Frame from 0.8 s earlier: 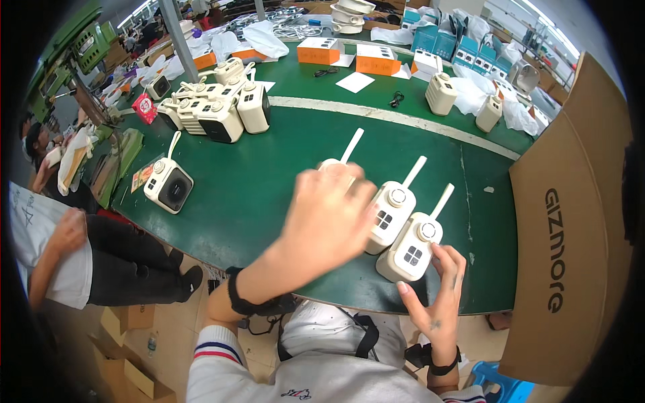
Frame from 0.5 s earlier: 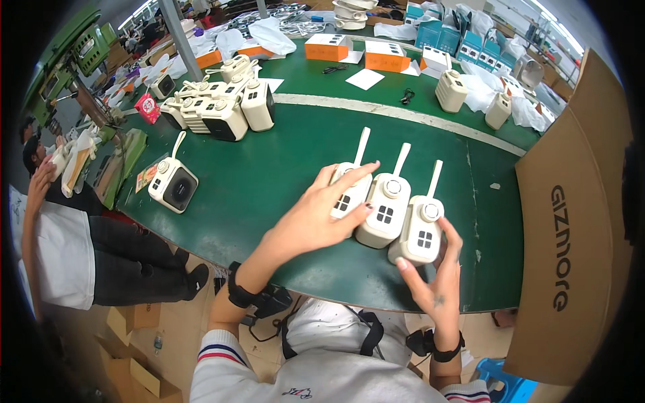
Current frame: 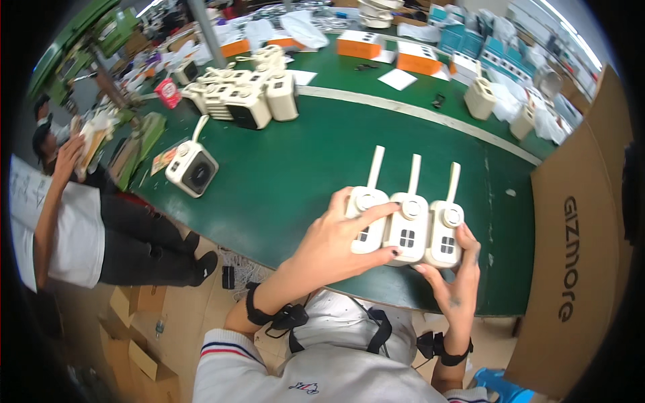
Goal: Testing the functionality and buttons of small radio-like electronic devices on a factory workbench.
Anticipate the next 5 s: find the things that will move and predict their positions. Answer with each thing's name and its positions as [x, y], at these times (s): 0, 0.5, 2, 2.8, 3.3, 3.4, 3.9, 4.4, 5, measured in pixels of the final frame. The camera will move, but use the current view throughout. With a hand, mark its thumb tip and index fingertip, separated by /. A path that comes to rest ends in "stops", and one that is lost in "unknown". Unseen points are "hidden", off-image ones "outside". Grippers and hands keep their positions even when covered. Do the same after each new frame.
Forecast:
cream portable radio with strap: [192, 168] [190, 166] [318, 184] stops
cream portable radio with strap: [366, 220] [356, 202] stops
cream portable radio with strap: [406, 229] [396, 210] stops
cream portable radio with strap: [443, 234] [433, 216] stops
left hand: [385, 253]/[389, 205] [196, 172]/[164, 150] [326, 259]/[351, 221] [310, 249]/[348, 221] [313, 250]/[344, 230] [310, 249]/[349, 223] [306, 251]/[345, 225] [305, 249]/[336, 221] [306, 249]/[337, 222]
right hand: [415, 268]/[455, 228] [437, 277]/[477, 232] [389, 265]/[394, 233] [385, 266]/[394, 230] [393, 267]/[395, 234] [391, 266]/[395, 233] [389, 264]/[394, 233] [379, 268]/[390, 233] [382, 267]/[392, 231]

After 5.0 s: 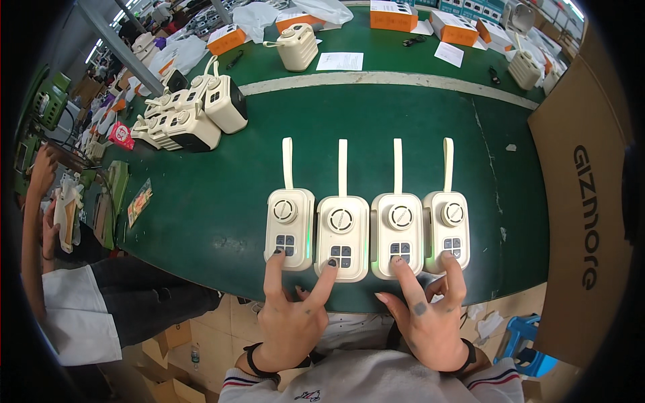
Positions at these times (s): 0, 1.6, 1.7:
left hand: [298, 296]/[326, 267] [322, 281]/[340, 241] [322, 280]/[341, 241]
right hand: [392, 296]/[398, 267] [428, 256]/[441, 227] [428, 256]/[441, 227]

